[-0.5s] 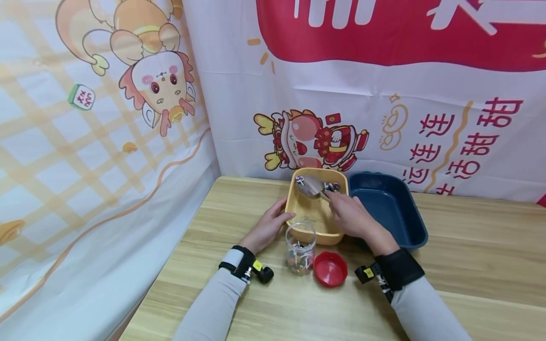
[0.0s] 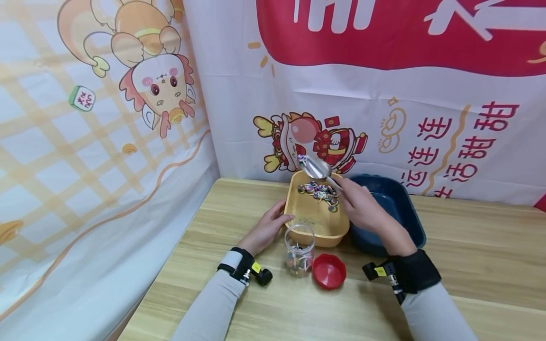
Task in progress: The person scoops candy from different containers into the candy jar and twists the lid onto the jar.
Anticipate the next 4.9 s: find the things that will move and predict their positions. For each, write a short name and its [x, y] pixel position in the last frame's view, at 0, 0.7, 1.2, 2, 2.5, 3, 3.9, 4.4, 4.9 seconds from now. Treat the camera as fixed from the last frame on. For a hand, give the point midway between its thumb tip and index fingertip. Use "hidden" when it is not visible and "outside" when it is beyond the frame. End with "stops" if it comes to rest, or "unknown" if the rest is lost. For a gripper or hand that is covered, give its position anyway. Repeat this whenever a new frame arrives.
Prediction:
metal scoop: [317, 168] [336, 161] [346, 201] [347, 212] [341, 211] [333, 205] [329, 198] [325, 194] [318, 189]
purple and white wrapped candy: [302, 159] [345, 170] [358, 205] hidden hidden hidden hidden hidden hidden
right hand: [328, 184] [365, 175] [381, 202] [377, 209] [355, 211] [344, 211] [336, 209] [329, 207] [325, 198]

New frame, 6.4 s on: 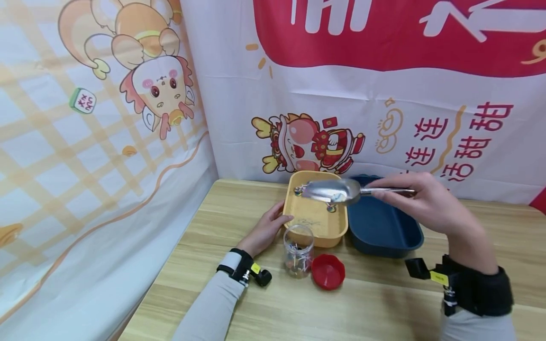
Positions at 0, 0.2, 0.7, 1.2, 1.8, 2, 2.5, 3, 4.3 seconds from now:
metal scoop: [334, 191] [333, 215] [335, 225] [344, 198] [337, 207] [332, 210] [325, 212] [326, 206] [312, 212]
white patterned wrapped candy: [331, 207] [337, 219] [296, 240] hidden hidden hidden hidden hidden hidden
right hand: [366, 192] [362, 208] [361, 216] [370, 199] [348, 205] [342, 207] [332, 216] [335, 215] [321, 216]

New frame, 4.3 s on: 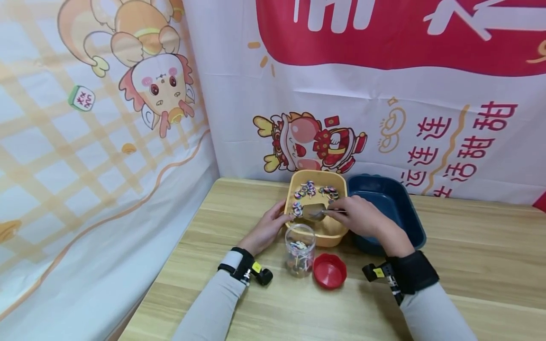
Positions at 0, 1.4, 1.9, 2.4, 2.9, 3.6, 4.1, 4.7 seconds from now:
metal scoop: [314, 211] [311, 198] [310, 202] [308, 200] [309, 194] [315, 162] [326, 210] [338, 227]
right hand: [322, 216] [324, 202] [323, 205] [320, 204] [322, 201] [343, 176] [363, 207] [368, 218]

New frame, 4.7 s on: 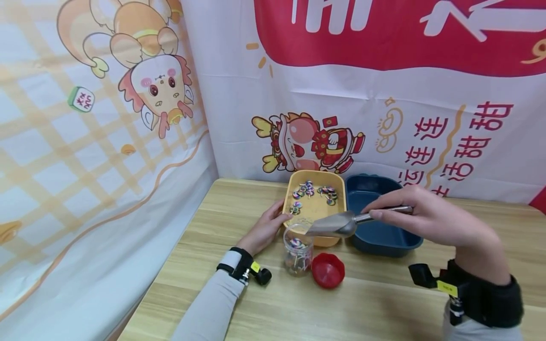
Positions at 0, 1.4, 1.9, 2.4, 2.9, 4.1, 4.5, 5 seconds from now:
metal scoop: [334, 225] [307, 206] [307, 210] [306, 204] [307, 188] [332, 227] [336, 227] [340, 212]
green and white wrapped candy: [294, 209] [294, 209] [294, 209] [295, 200] [291, 181] [332, 230] hidden hidden
right hand: [364, 216] [319, 206] [318, 214] [317, 215] [318, 199] [352, 224] [357, 223] [354, 212]

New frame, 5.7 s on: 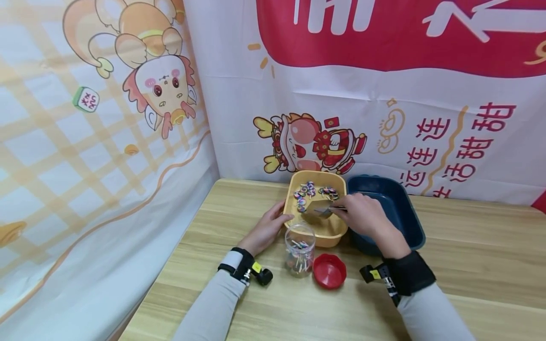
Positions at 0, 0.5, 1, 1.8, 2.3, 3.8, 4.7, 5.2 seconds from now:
metal scoop: [319, 210] [310, 206] [308, 195] [315, 163] [326, 179] [332, 204] [313, 202] [309, 196]
right hand: [327, 211] [318, 212] [318, 204] [332, 179] [350, 190] [345, 206] [320, 209] [320, 206]

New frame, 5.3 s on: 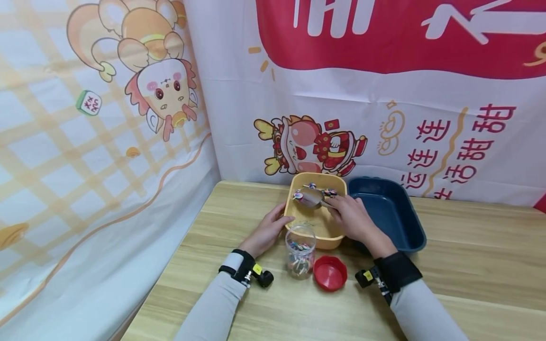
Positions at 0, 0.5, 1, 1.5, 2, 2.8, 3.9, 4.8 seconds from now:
metal scoop: [310, 197] [310, 187] [324, 154] [327, 155] [320, 181] [335, 232] [315, 206] [310, 203]
pink and blue wrapped candy: [299, 195] [297, 181] [313, 174] [336, 164] [327, 186] [313, 241] hidden hidden
right hand: [320, 206] [322, 196] [338, 174] [345, 173] [347, 188] [357, 228] [321, 209] [317, 211]

